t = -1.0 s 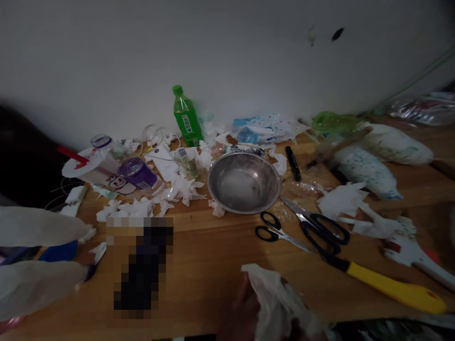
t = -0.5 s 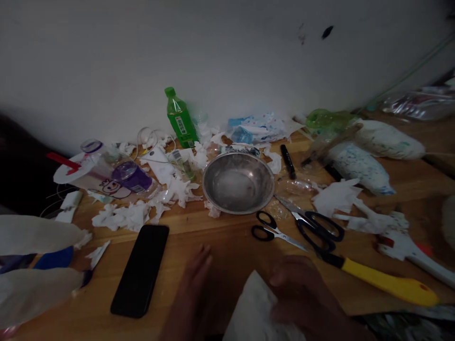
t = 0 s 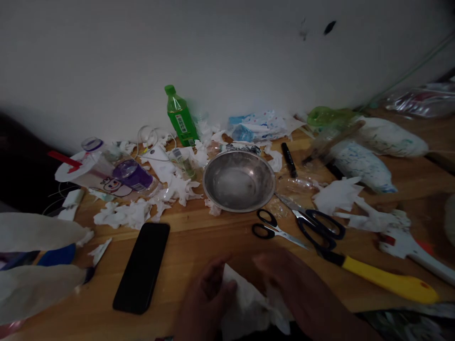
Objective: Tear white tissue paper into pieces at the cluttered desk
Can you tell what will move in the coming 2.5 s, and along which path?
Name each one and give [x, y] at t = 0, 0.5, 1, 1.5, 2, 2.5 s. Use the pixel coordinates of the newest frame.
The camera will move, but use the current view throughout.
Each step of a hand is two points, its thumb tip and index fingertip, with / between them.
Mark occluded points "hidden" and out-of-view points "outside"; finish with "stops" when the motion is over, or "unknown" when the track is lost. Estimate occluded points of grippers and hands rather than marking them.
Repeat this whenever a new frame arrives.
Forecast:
large white tissue sheet: [250, 305] [243, 304] [239, 305] [244, 306] [245, 304] [252, 306]
left hand: [236, 281]/[229, 258] [234, 278]/[227, 260] [239, 282]/[232, 263] [239, 282]/[231, 264] [240, 278]/[231, 259] [246, 284]/[235, 262]
right hand: [270, 289]/[253, 268] [246, 292]/[244, 296] [248, 284]/[249, 301] [253, 282]/[247, 286] [247, 274]/[245, 283] [259, 268]/[248, 267]

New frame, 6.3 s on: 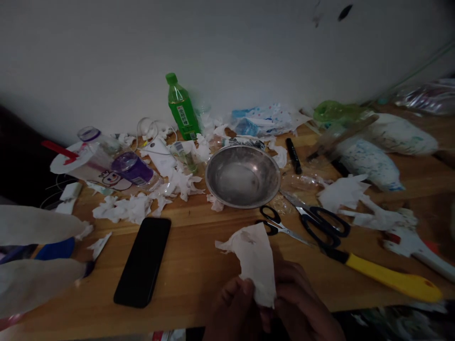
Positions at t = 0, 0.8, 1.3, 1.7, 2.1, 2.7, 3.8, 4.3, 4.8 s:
large white tissue sheet: [254, 260] [251, 259] [258, 260] [255, 256] [267, 263] [272, 270] [292, 248] [283, 261] [272, 277]
left hand: [248, 278]/[260, 303] [249, 272]/[250, 288] [244, 273]/[248, 284] [241, 267]/[245, 279] [247, 274]/[251, 286] [253, 277]/[257, 293] [222, 264]/[228, 270] [203, 257]/[195, 239] [221, 264]/[213, 236]
right hand: [277, 293]/[261, 306] [271, 292]/[259, 275] [268, 286]/[259, 298] [270, 290]/[253, 259] [263, 276]/[253, 262] [267, 280]/[258, 262] [300, 265]/[298, 242] unknown

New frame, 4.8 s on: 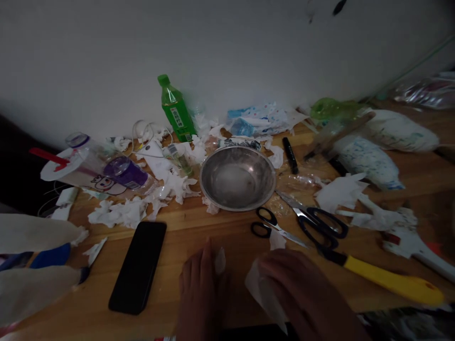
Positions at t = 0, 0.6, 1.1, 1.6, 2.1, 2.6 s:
large white tissue sheet: [266, 284] [267, 302] stops
small white tissue scrap: [220, 260] [220, 260] [220, 260] [222, 266] [225, 278] [225, 273]
left hand: [217, 268]/[208, 240] [210, 272]/[206, 244] [210, 273]/[212, 245] [210, 266]/[207, 240] [216, 273]/[212, 246] [210, 261]/[221, 244]
right hand: [276, 287]/[260, 270] [237, 257]/[218, 251] [232, 257]/[218, 249] [231, 259]/[227, 254] [227, 285]/[223, 268] [229, 277]/[229, 268]

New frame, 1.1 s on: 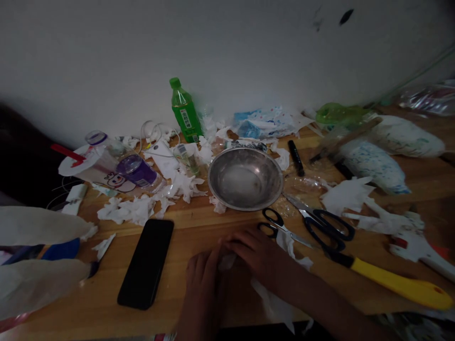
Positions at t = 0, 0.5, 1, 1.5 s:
small white tissue scrap: [227, 261] [228, 264] [233, 276] [234, 270]
left hand: [216, 271]/[220, 243] [217, 263]/[214, 238] [223, 270]/[218, 245] [218, 258]/[228, 242]
right hand: [238, 256]/[224, 247] [237, 258]/[233, 253] [235, 283]/[230, 266] [238, 273]/[237, 265]

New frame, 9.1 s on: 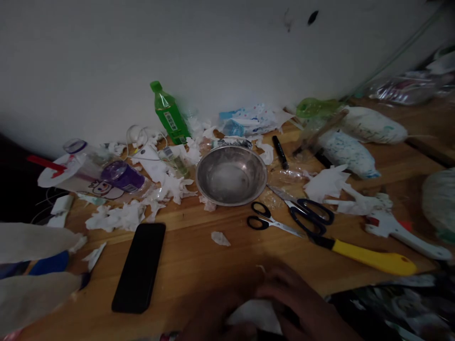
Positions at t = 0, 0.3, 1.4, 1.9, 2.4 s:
large white tissue sheet: [256, 316] [253, 302] [241, 293] [235, 260] [231, 257]
right hand: [280, 313]/[254, 296] [263, 295]/[263, 315] [249, 275]/[248, 277] [235, 240]/[231, 237] [231, 236]/[225, 233]

